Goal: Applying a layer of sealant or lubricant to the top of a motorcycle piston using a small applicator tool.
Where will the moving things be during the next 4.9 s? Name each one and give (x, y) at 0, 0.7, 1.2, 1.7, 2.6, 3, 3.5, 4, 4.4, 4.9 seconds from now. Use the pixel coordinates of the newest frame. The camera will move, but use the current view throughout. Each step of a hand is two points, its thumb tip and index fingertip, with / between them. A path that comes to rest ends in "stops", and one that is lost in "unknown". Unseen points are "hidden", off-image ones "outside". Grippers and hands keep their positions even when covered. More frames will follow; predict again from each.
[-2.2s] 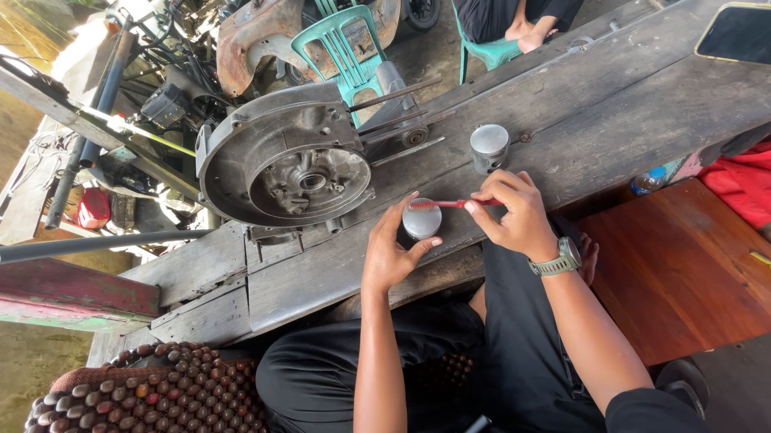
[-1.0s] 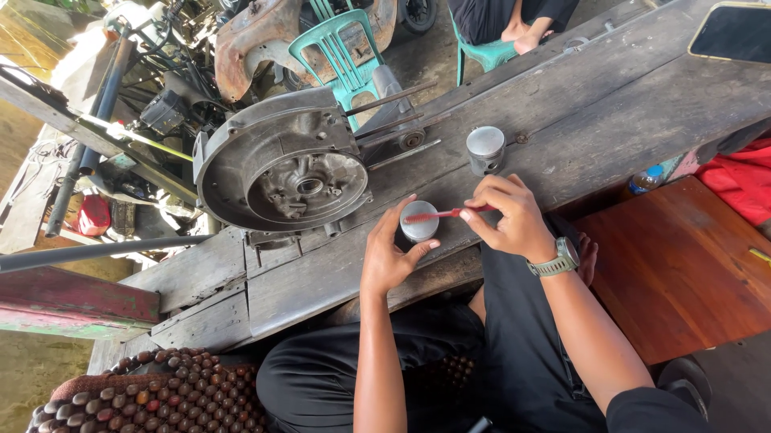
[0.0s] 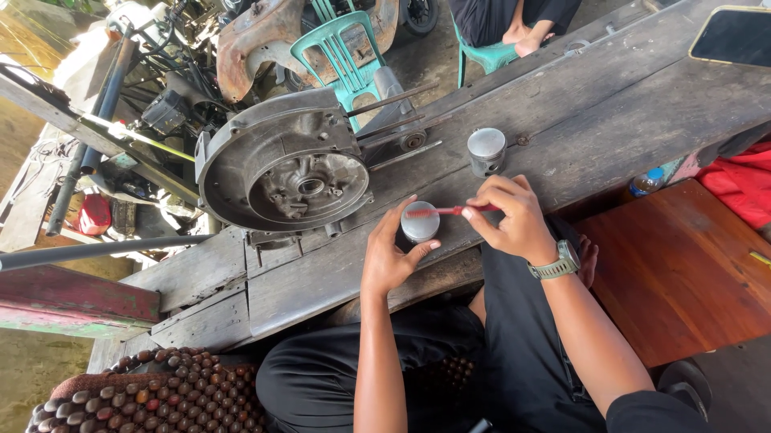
right hand: (466, 208)/(473, 210) (464, 209)/(471, 213) (463, 211)/(470, 214) (465, 208)/(471, 211) (462, 212)/(467, 214) (462, 209)/(465, 212) (464, 210)/(459, 210) (462, 214)/(456, 218) (466, 205)/(461, 206) (468, 200)/(470, 201)

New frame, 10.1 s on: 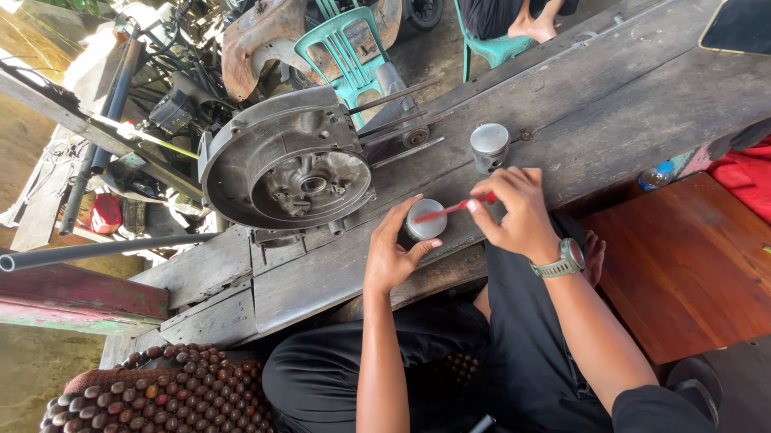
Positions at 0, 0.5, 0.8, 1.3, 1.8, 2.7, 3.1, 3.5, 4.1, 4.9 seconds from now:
right hand: (471, 200)/(473, 196) (475, 198)/(479, 198) (477, 195)/(481, 195) (471, 198)/(474, 199) (469, 203)/(472, 204) (483, 191)/(486, 193) (482, 192)/(486, 194) (484, 191)/(487, 192) (464, 205)/(468, 207) (468, 205)/(474, 204)

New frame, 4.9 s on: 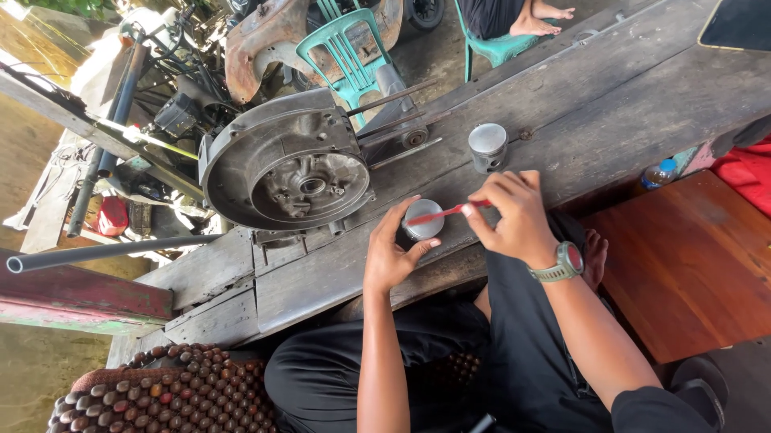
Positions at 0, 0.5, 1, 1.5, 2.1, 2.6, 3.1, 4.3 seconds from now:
red toothbrush: (449, 212) (447, 216) (450, 210) (465, 199) (453, 209) (445, 217) (448, 213) (440, 218)
right hand: (467, 205)/(472, 204) (464, 207)/(469, 208) (467, 202)/(473, 202) (481, 193)/(485, 193) (469, 202)/(475, 202) (463, 209)/(466, 210) (464, 207)/(466, 203) (457, 211)/(465, 209)

